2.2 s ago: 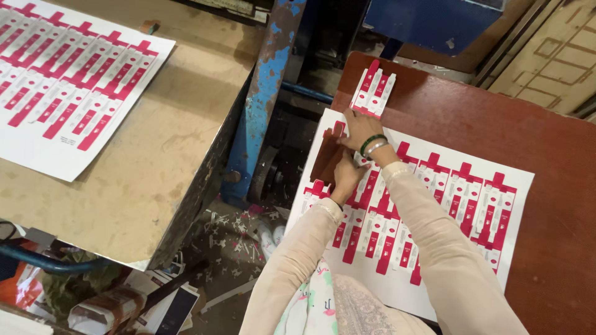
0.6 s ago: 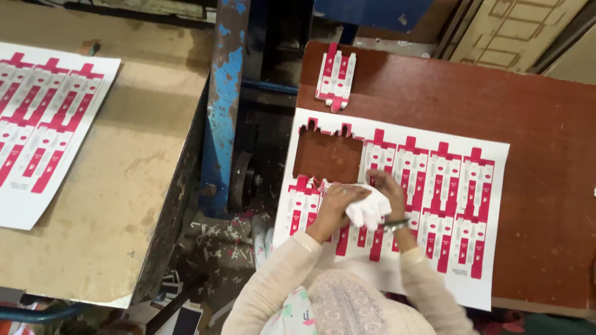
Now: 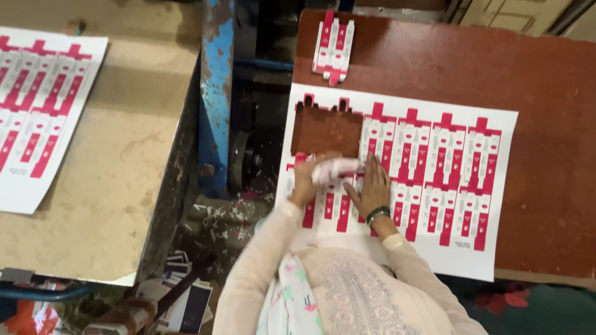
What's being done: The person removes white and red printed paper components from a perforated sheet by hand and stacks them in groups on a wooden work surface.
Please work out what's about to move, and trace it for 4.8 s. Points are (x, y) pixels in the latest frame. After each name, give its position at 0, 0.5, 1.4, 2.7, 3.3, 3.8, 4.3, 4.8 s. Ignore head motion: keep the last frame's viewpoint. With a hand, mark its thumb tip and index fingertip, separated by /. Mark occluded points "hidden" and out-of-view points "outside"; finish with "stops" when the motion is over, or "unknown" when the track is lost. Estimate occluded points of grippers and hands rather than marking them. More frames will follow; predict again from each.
bundle of red and white carton blanks: (337, 170) (354, 196) (358, 188) (311, 147) (313, 156) (366, 138) (377, 137) (369, 140)
left hand: (328, 170)/(336, 157) (347, 199)/(355, 192) (357, 190)/(357, 174) (381, 194)/(381, 176) (383, 193)/(383, 176) (374, 195)/(375, 186) (374, 197)/(372, 190) (371, 186)/(369, 175)
right hand: (345, 185)/(371, 157) (360, 178)/(365, 156) (356, 182)/(365, 159) (325, 155)/(333, 154) (332, 156)/(336, 153) (369, 144)/(375, 133) (382, 138)/(378, 128) (372, 146)/(374, 135)

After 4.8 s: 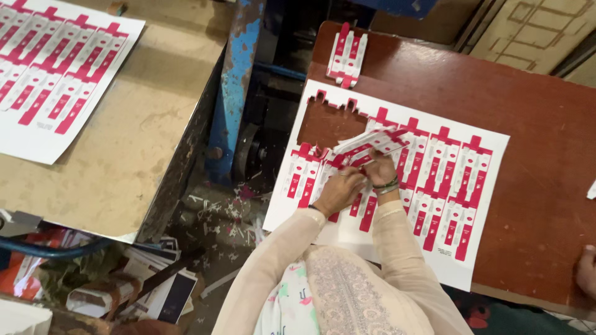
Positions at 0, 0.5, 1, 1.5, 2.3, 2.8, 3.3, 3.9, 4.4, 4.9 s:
bundle of red and white carton blanks: (369, 145) (367, 143) (362, 160) (400, 190) (355, 202) (337, 215) (295, 259) (275, 283) (274, 273) (275, 272)
left hand: (365, 183)/(365, 173) (352, 155)/(349, 149) (356, 172)/(330, 139) (353, 173)/(332, 145) (331, 213)/(340, 198) (334, 228)/(319, 199) (293, 261)/(291, 247) (271, 276)/(286, 252) (272, 265)/(283, 243) (269, 273)/(276, 253)
right hand: (370, 151)/(374, 141) (363, 150)/(367, 121) (367, 158)/(374, 154) (412, 196)/(421, 195) (373, 211)/(376, 198) (350, 222)/(351, 210) (301, 260)/(302, 250) (287, 268)/(291, 260) (283, 250)/(282, 240) (275, 257)/(280, 257)

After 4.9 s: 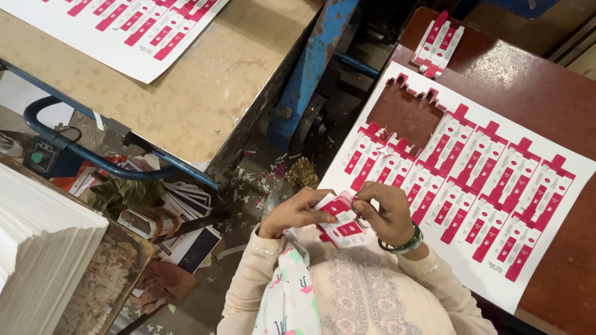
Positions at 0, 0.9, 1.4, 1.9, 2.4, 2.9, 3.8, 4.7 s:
bundle of red and white carton blanks: (343, 221) (345, 243) (344, 244) (336, 224) (336, 227) (333, 231) (341, 230) (329, 233)
left hand: (333, 222)/(343, 207) (345, 238)/(345, 224) (343, 232)/(349, 223) (333, 209)/(334, 196) (341, 199)/(336, 192) (335, 195)/(338, 193) (341, 205)/(344, 200) (328, 205)/(337, 206)
right hand: (353, 204)/(355, 206) (359, 224)/(359, 227) (353, 223)/(356, 226) (355, 209)/(347, 198) (349, 212)/(349, 200) (346, 220)/(346, 207) (369, 194)/(370, 181) (345, 224)/(340, 220)

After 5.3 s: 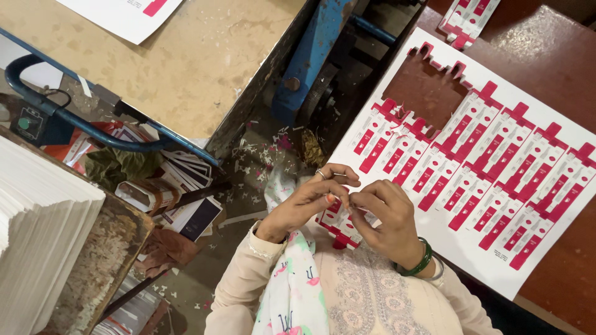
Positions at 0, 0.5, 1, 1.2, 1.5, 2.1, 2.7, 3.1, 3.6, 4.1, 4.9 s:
bundle of red and white carton blanks: (342, 221) (337, 213) (340, 215) (340, 217) (345, 213) (343, 217) (344, 212) (348, 211) (352, 178) (375, 158) (385, 157)
left hand: (336, 197)/(345, 208) (337, 172)/(345, 170) (347, 172)/(355, 162) (351, 169)/(360, 160) (354, 172)/(365, 161) (358, 171)/(364, 162) (351, 168)/(359, 162) (358, 175)/(364, 166) (322, 143)/(336, 140) (357, 159)/(365, 129) (362, 152)/(362, 138)
right hand: (353, 208)/(355, 201) (348, 193)/(344, 182) (359, 184)/(357, 177) (357, 178)/(356, 172) (366, 177)/(368, 173) (362, 183)/(367, 179) (360, 173)/(364, 171) (385, 156)/(394, 152) (362, 200)/(365, 160) (392, 168)/(391, 158) (404, 169)/(419, 155)

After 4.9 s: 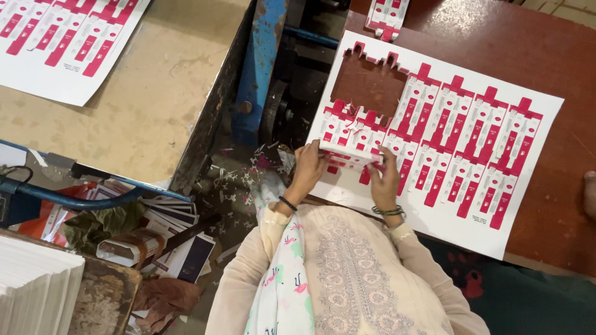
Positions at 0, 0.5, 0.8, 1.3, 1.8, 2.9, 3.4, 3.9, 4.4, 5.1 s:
bundle of red and white carton blanks: (349, 156) (355, 171) (353, 182) (352, 186) (349, 185) (368, 187) (368, 188) (368, 192) (326, 165) (428, 123)
left hand: (328, 156)/(324, 144) (321, 177)/(319, 155) (317, 186)/(321, 169) (316, 190)/(316, 180) (319, 187)/(316, 172) (333, 193)/(340, 187) (334, 194)/(344, 194) (337, 200)/(347, 200) (309, 179)/(306, 168) (357, 179)/(349, 168)
right hand: (369, 164)/(379, 148) (395, 173)/(402, 154) (398, 182)/(405, 166) (397, 184)/(403, 172) (394, 187)/(404, 162) (421, 165)/(421, 154) (418, 165)/(421, 154) (410, 171)/(414, 158) (344, 184)/(339, 169) (433, 140)/(433, 128)

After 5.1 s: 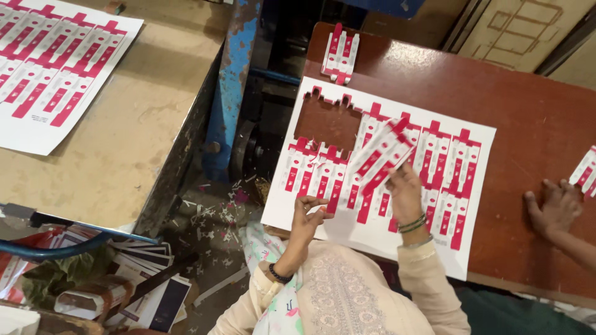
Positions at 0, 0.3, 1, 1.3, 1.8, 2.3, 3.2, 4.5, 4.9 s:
bundle of red and white carton blanks: (382, 154) (412, 97) (390, 56) stops
left hand: (322, 208)/(315, 199) (318, 202)/(313, 197) (358, 163)/(350, 156) (378, 139)/(363, 126) (394, 132)/(378, 122) (394, 131)/(379, 140) (391, 131)/(380, 135) (394, 132)/(379, 140) (389, 138)/(378, 145)
right hand: (389, 169)/(388, 158) (418, 107)/(418, 94) (402, 71)/(406, 73) (392, 94)/(399, 100) (366, 113)/(378, 91) (371, 112)/(377, 94) (366, 109)/(370, 90) (361, 113)/(358, 83) (388, 104)/(397, 115)

